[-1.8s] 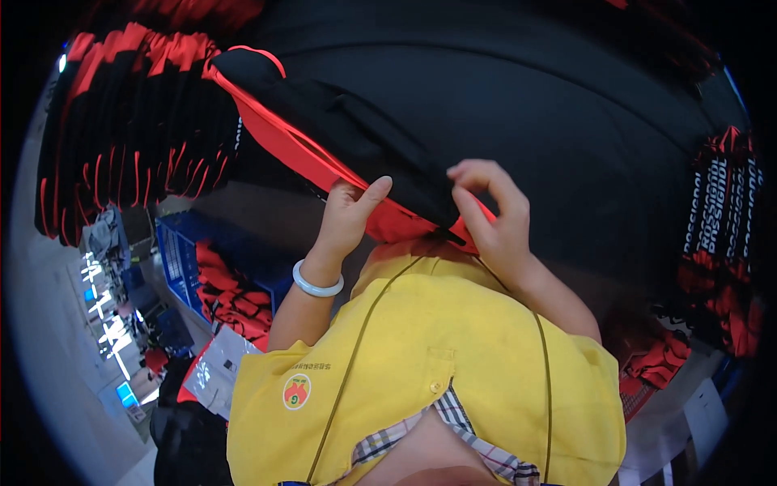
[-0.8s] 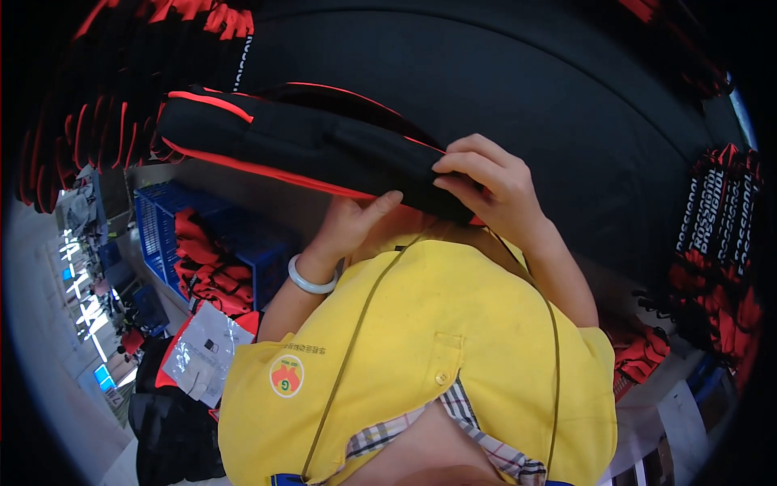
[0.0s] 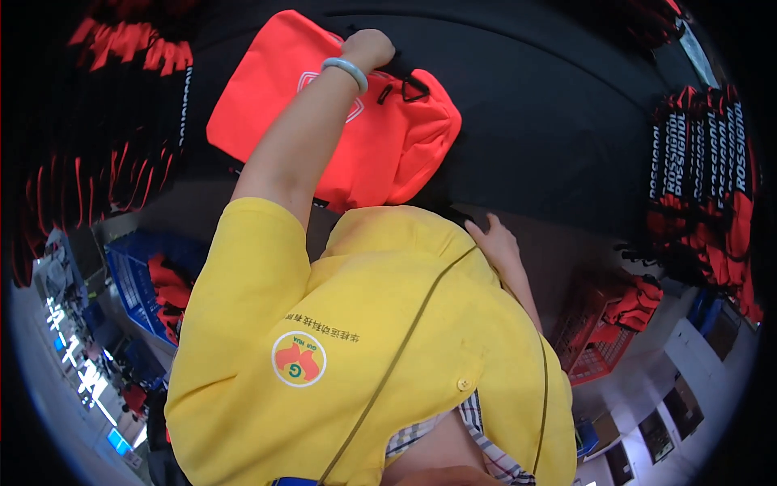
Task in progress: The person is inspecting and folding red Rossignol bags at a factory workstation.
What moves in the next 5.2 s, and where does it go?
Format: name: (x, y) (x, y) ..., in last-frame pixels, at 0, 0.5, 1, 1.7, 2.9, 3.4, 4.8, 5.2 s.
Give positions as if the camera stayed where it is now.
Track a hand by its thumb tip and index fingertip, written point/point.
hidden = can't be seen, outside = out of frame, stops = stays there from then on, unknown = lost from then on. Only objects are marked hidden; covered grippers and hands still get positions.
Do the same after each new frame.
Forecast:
red and black Rossignol bag: (340, 122) (361, 105) (324, 103) (327, 112) (322, 129) (320, 127) (306, 140) (309, 141)
small black thread snips: hidden (544, 229) (467, 143) (448, 152) (418, 155) (434, 159) (443, 162) (428, 163)
left hand: (379, 42)/(378, 41) (424, 60)/(413, 75) (405, 91)/(392, 111) (398, 116)/(394, 132) (376, 132)/(377, 145) (375, 129)/(383, 144) (379, 137)/(381, 153) (379, 141)/(383, 155)
right hand: (476, 221)/(484, 216) (538, 223)/(537, 206) (462, 145)/(470, 127) (468, 135)/(451, 136) (429, 166)/(440, 143) (443, 169)/(456, 148) (450, 173)/(460, 151) (437, 171)/(446, 152)

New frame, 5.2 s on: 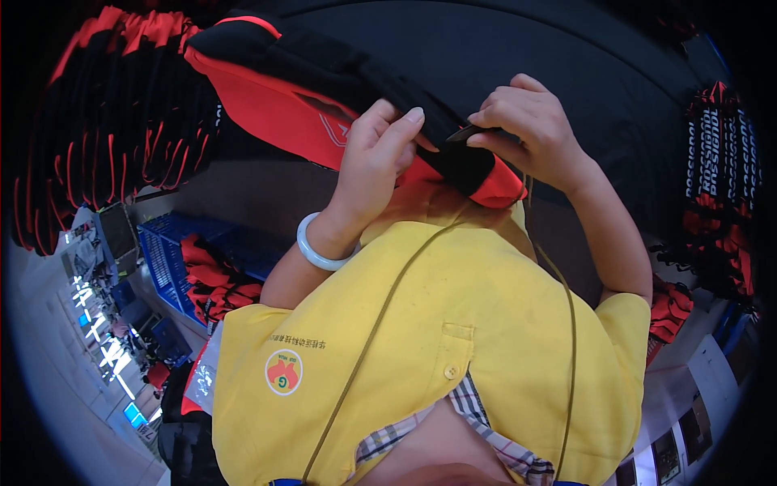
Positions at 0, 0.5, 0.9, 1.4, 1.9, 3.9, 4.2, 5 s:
red and black Rossignol bag: (346, 107) (347, 108) (337, 110) (313, 130) (339, 114) (446, 59) (447, 63) (449, 80)
small black thread snips: (466, 134) (463, 136) (485, 183) (458, 146) (503, 82) hidden hidden hidden
left hand: (417, 108)/(420, 123) (414, 114)/(422, 124) (409, 105)/(420, 134) (422, 187)/(431, 187) (215, 88)/(192, 70) (436, 133)/(438, 103) (442, 159)/(444, 127) (383, 165)/(370, 177)
right hand: (475, 143)/(484, 122) (471, 144)/(482, 124) (478, 205)/(453, 144) (423, 161)/(443, 146) (469, 92)/(492, 90) (470, 86)/(492, 73) (438, 134)/(441, 105) (500, 139)/(497, 124)

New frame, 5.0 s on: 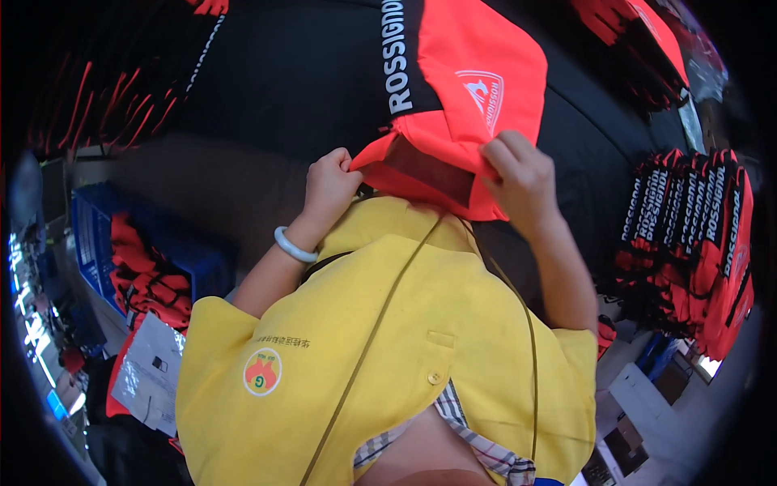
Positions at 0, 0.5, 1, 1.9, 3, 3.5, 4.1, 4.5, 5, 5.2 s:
red and black Rossignol bag: (455, 107) (454, 113) (471, 127) (427, 112) (415, 118) (428, 120) (425, 124) (404, 134) (410, 142) (413, 142)
left hand: (361, 170)/(345, 179) (387, 117)/(419, 121) (416, 134)/(440, 134) (299, 110)/(339, 103) (247, 128)/(274, 124) (262, 133)/(290, 127) (302, 133)/(322, 137) (303, 133)/(320, 143) (290, 141)/(303, 145) (284, 146)/(300, 148)
right hand: (489, 169)/(496, 157) (446, 219)/(458, 206) (523, 214)/(485, 216) (577, 239)/(568, 232) (520, 174)/(499, 150) (534, 185)/(514, 163) (518, 192)/(494, 177) (515, 190)/(519, 189) (507, 192)/(501, 186) (515, 194)/(505, 186)

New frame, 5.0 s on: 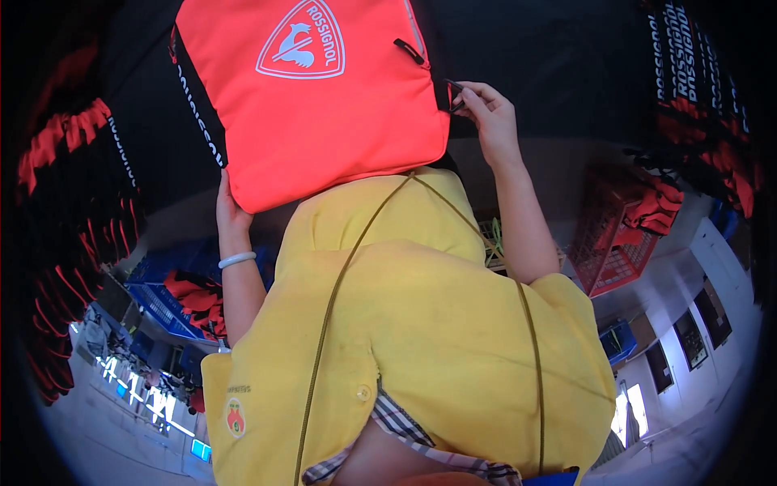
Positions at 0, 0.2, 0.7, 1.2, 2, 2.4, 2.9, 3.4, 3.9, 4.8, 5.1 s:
red and black Rossignol bag: (318, 97) (319, 97) (315, 95) (311, 96) (243, 58) (236, 39) (220, 67) (143, 99) (140, 83) (135, 105) (163, 109)
left hand: (223, 169)/(240, 159) (221, 178)/(238, 165) (223, 188)/(237, 181) (215, 202)/(245, 174) (249, 169)/(247, 143) (219, 153)/(209, 143) (151, 172)/(178, 161) (74, 205)/(85, 171) (58, 189)/(67, 158) (53, 208)/(92, 179) (126, 230)/(143, 220)
right hand: (464, 90)/(455, 84) (474, 90)/(456, 83) (506, 72)/(464, 82) (485, 93)/(464, 110) (360, 24)/outside (329, 7)/outside outside outside unknown

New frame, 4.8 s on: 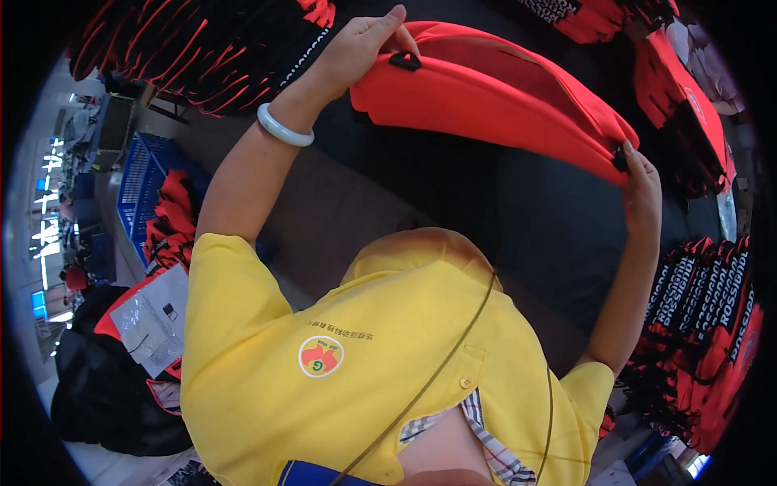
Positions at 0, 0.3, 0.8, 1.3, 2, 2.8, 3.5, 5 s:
red and black Rossignol bag: (498, 95) (504, 117) (423, 160) (443, 146) (391, 119) (416, 160) (427, 143) (554, 177)
left hand: (402, 18)/(408, 55) (391, 103)/(384, 115) (298, 200)/(306, 195) (506, 134)/(497, 97) (378, 139)/(338, 53) (377, 151)/(369, 121) (420, 151)/(407, 141) (553, 52)/(574, 93)
right hand: (629, 146)/(616, 147) (627, 159)/(613, 166) (544, 237)/(538, 239) (502, 155)/(493, 158) (484, 210)/(498, 196) (488, 241)/(487, 234) (496, 122)/(492, 128) (698, 146)/(692, 167)

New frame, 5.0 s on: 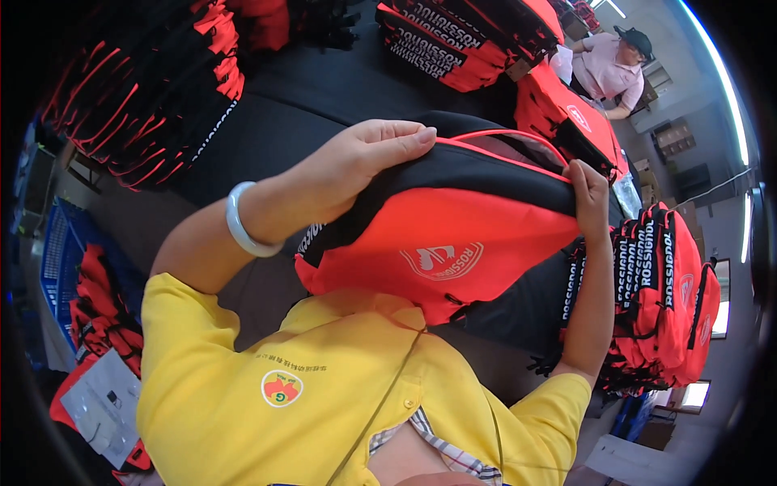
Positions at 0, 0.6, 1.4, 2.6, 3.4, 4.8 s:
red and black Rossignol bag: (443, 225) (456, 228) (406, 202) (405, 242) (426, 239) (440, 245)
left hand: (432, 135)/(449, 161) (430, 221)/(451, 234) (306, 116)/(302, 114) (354, 236)/(361, 189) (357, 256)/(380, 203) (370, 283)/(393, 241)
right hand: (573, 161)/(570, 179) (540, 145)/(540, 160) (504, 223)/(508, 224) (381, 289)/(374, 277) (398, 251)/(414, 237) (375, 288)/(390, 284)

